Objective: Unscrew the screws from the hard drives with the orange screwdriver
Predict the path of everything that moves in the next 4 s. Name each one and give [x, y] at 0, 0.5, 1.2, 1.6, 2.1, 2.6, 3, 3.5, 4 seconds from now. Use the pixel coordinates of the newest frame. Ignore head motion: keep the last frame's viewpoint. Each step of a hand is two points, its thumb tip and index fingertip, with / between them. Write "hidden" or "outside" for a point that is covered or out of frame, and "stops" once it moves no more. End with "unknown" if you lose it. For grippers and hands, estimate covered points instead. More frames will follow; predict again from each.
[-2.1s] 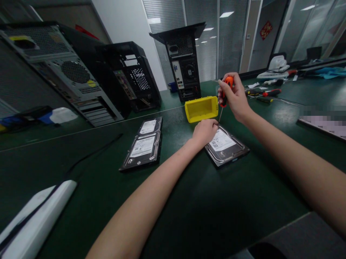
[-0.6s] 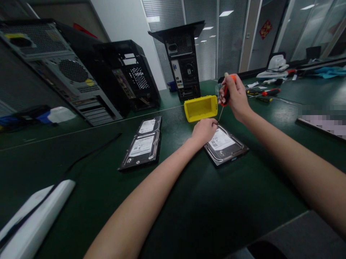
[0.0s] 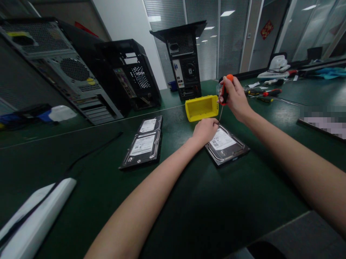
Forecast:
orange and black screwdriver: [225, 98] [226, 96] [224, 97] [222, 97] [223, 96] [221, 94] [230, 94] [231, 94] [224, 93]
right hand: [227, 81]/[219, 83] [221, 90]/[229, 70] [219, 85]/[222, 77] [215, 88]/[217, 79] [226, 78]/[218, 76] [213, 95]/[212, 101] [224, 92]/[219, 102] [224, 95]/[222, 104] [220, 93]/[218, 106]

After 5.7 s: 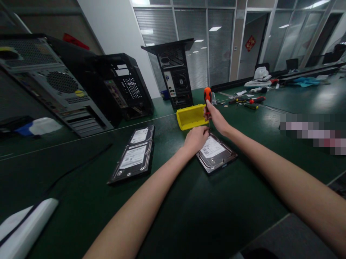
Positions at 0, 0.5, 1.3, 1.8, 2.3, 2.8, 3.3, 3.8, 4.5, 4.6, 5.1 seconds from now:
orange and black screwdriver: [209, 106] [210, 105] [210, 107] [211, 107] [215, 108] [214, 107] [214, 108] [214, 108] [215, 108] stops
right hand: [206, 104]/[205, 114] [203, 108]/[203, 104] [213, 95]/[205, 86] [210, 96]/[206, 87] [213, 96]/[214, 86] [214, 93]/[209, 87] [215, 94]/[209, 87] [217, 91]/[208, 88] [217, 91]/[210, 91] [221, 89]/[211, 92] [221, 89]/[220, 93]

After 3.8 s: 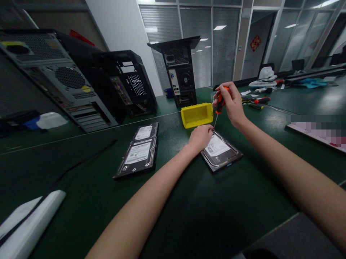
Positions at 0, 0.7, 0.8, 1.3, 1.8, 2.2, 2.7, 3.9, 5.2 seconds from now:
right hand: [224, 89]/[214, 85] [224, 88]/[217, 89] [228, 86]/[217, 90] [228, 86]/[226, 91] [222, 90]/[219, 90] [223, 89]/[220, 90] [231, 85]/[216, 92] [226, 86]/[223, 92] [222, 89]/[218, 91]

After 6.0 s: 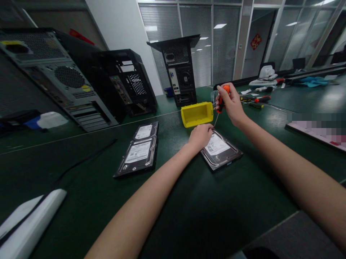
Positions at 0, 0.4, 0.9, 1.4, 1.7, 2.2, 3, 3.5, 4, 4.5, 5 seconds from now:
right hand: [221, 88]/[218, 90] [221, 89]/[215, 91] [222, 88]/[217, 91] [222, 88]/[216, 90] [223, 89]/[216, 90] [222, 89]/[216, 91] [222, 90]/[216, 92] [224, 88]/[217, 91] [223, 88]/[218, 86] [230, 87]/[219, 89] [228, 86]/[221, 90]

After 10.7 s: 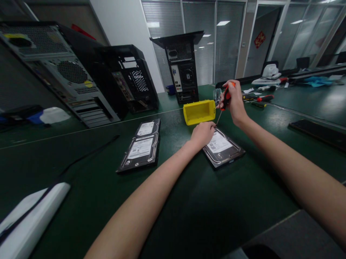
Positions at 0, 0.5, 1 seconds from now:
orange and black screwdriver: [225, 103] [223, 101] [265, 120]
right hand: [231, 84]/[222, 83] [219, 88]/[218, 90] [259, 101]/[256, 113]

